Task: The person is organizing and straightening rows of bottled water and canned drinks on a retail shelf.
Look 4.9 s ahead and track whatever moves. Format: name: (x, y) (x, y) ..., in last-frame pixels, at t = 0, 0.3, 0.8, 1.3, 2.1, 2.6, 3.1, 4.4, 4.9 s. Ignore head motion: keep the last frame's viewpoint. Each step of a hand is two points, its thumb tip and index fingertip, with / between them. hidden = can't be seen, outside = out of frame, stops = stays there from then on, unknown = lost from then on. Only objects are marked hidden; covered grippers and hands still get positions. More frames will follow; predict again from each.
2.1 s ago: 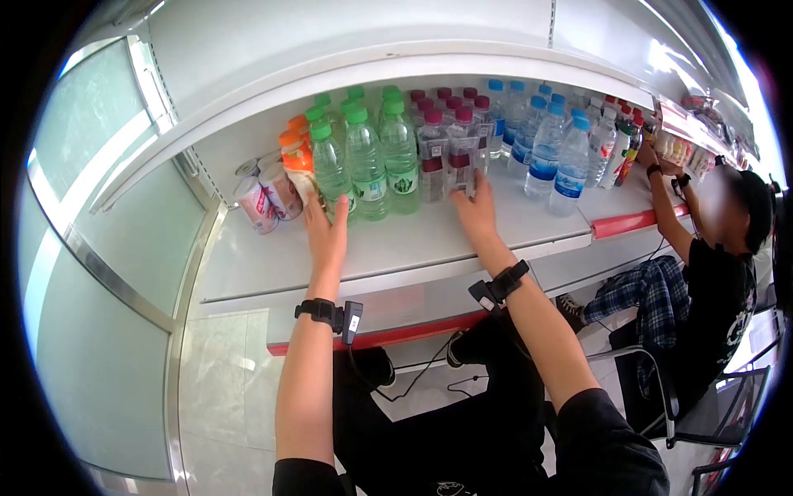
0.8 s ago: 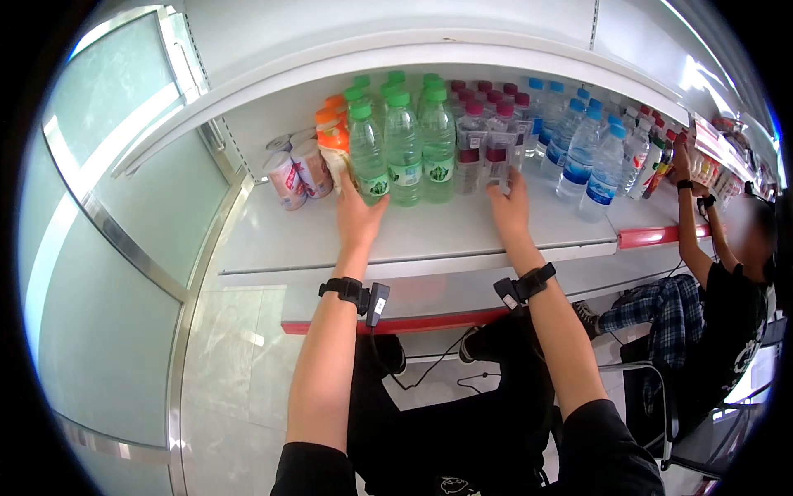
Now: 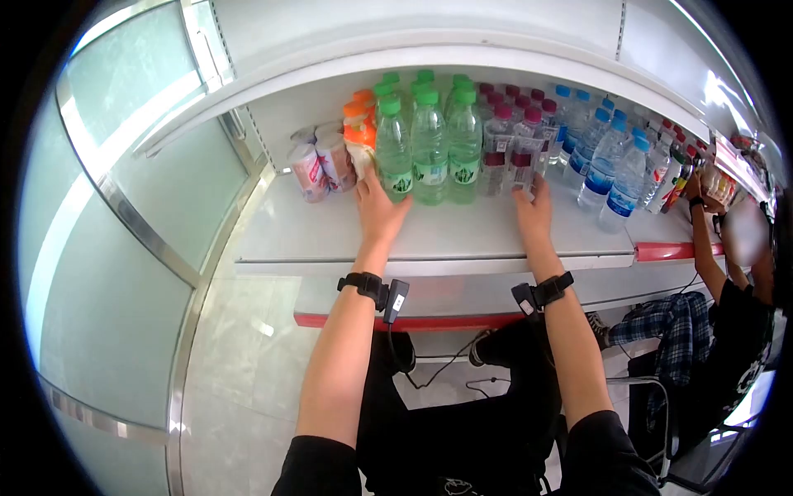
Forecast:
blue-label water bottle: (624, 186) (624, 186) (624, 186) (624, 186) (624, 186) (624, 186) (624, 186) (636, 167) (636, 164)
blue-label water bottle: (601, 167) (601, 167) (601, 167) (601, 167) (601, 167) (601, 167) (606, 163) (577, 157) (577, 157)
blue-label water bottle: (585, 149) (585, 149) (585, 149) (585, 149) (567, 143) (566, 139) (566, 139) (566, 139) hidden
left hand: (407, 194)/(367, 158) (409, 195)/(369, 159) (411, 184)/(371, 161) (409, 177)/(368, 162) (410, 178)/(372, 164) (412, 178)/(373, 163) (412, 179)/(374, 163) (404, 174)/(374, 165) (401, 172)/(374, 164)
right hand: (516, 186)/(535, 171) (517, 187)/(536, 172) (516, 186)/(534, 171) (628, 195)/(655, 191) (559, 160)/(576, 162) (560, 161)/(577, 153) (587, 188)/(615, 182) (606, 182)/(625, 181) (582, 185)/(596, 184)

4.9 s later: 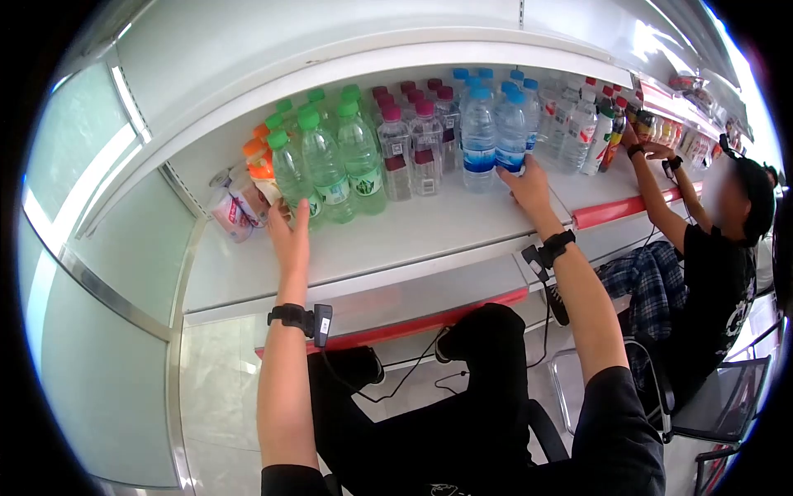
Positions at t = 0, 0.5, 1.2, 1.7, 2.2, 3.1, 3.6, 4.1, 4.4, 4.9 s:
blue-label water bottle: (511, 136) (506, 138) (488, 129) (497, 130) (517, 132) (526, 130) (524, 135) stops
blue-label water bottle: (478, 140) (478, 140) (456, 136) (461, 136) (476, 130) (492, 135) (496, 139) (491, 138) stops
left hand: (305, 199)/(282, 194) (303, 199)/(284, 195) (302, 199)/(283, 195) (303, 200)/(282, 197) (301, 199)/(283, 197) (282, 202)/(279, 195) (483, 172)/(468, 164) (497, 180)/(474, 151) (497, 178)/(469, 151) (491, 177)/(459, 159)
right hand: (498, 166)/(515, 161) (492, 164)/(537, 143) (454, 165)/(481, 134) (459, 165)/(488, 147) (465, 160)/(500, 146) (472, 157)/(517, 144) (509, 163)/(532, 146) (507, 169)/(521, 151) (504, 166)/(525, 140) (500, 166)/(531, 138)

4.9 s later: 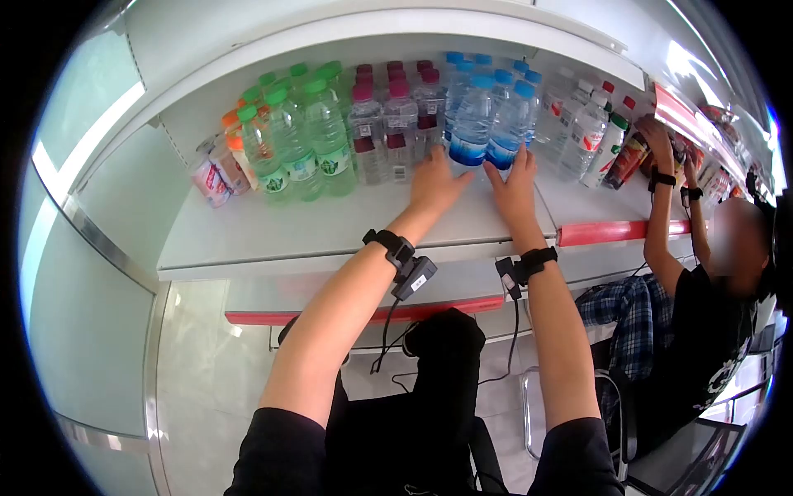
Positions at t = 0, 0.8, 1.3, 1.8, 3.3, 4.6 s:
clear bottle with maroon cap: (400, 131) (400, 131) (400, 131) (420, 128) (422, 119) (394, 127)
blue-label water bottle: (471, 128) (440, 127) stops
left hand: (471, 172)/(440, 149) (339, 177)/(337, 181) (343, 178)/(339, 188) (343, 176)/(340, 188) (342, 175)/(340, 186) (338, 184)/(339, 180)
right hand: (485, 162)/(525, 136) (488, 158)/(537, 135) (400, 138)/(433, 109) (404, 130)/(444, 106) (374, 139)/(407, 123) (384, 154)/(437, 121)

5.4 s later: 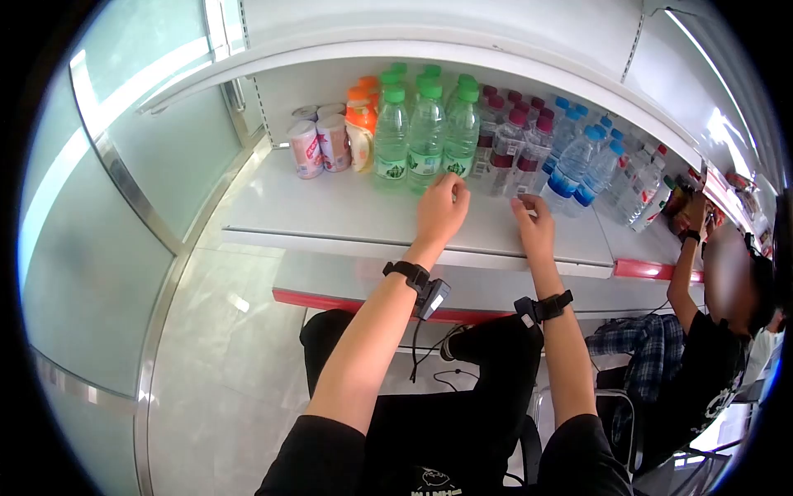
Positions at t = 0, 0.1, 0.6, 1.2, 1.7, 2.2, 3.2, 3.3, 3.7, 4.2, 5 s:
green-capped water bottle: (390, 138) (390, 138) (390, 135) (353, 153) (277, 166) (303, 156) (396, 154) (399, 151) (395, 137) (406, 121) (406, 121)
left hand: (459, 185)/(460, 184) (453, 182)/(452, 174) (410, 151)/(372, 127) (366, 164)/(333, 148) (290, 167)/(260, 161) (308, 173)/(280, 164) (405, 169)/(378, 157) (408, 165)/(381, 153) (403, 159)/(379, 136) (470, 165)/(450, 135) (474, 179)/(447, 178)

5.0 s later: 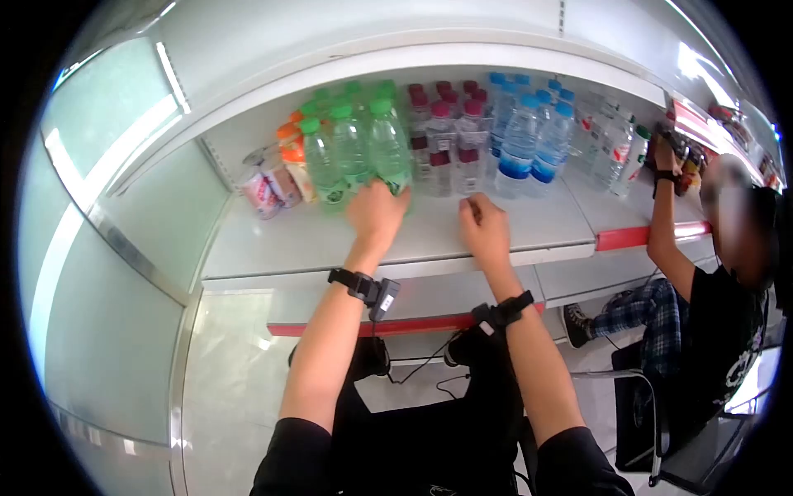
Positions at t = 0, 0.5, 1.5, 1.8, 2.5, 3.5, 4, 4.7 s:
green-capped water bottle: (390, 153) (319, 180) (313, 178) (314, 178) (310, 178) (310, 181) (328, 179) (324, 180)
green-capped water bottle: hidden (384, 138) (390, 137) (378, 169) (360, 178) (353, 173) (375, 179) (389, 144)
left hand: (409, 185)/(384, 190) (341, 211)/(314, 204) (344, 216)/(305, 195) (343, 217)/(306, 196) (333, 207)/(306, 189) (333, 210)/(312, 196) (343, 220)/(328, 199) (341, 220)/(321, 197)
right hand: (463, 199)/(467, 203) (465, 198)/(469, 199) (377, 101)/(387, 80) (364, 121)/(373, 97) (346, 218)/(377, 184) (374, 220)/(387, 190) (377, 223)/(398, 201) (382, 177)/(411, 162)

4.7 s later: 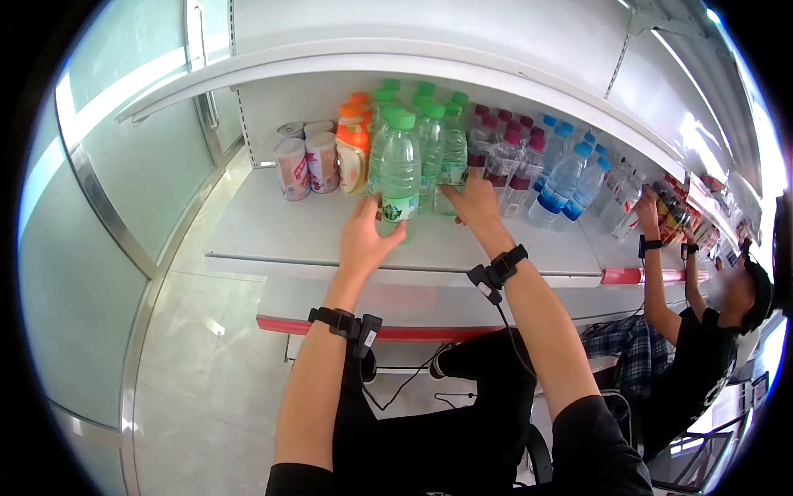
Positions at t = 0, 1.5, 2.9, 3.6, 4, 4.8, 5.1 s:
green-capped water bottle: (399, 174) (462, 175) (458, 164) stops
left hand: (402, 219)/(384, 190) (403, 227)/(405, 205) (382, 218)/(382, 217) stops
right hand: (441, 185)/(467, 177) (442, 210)/(467, 195) (466, 213)/(468, 218) (468, 212)/(469, 218) (469, 212)/(469, 216) (470, 212)/(471, 216) (555, 187)/(587, 180)

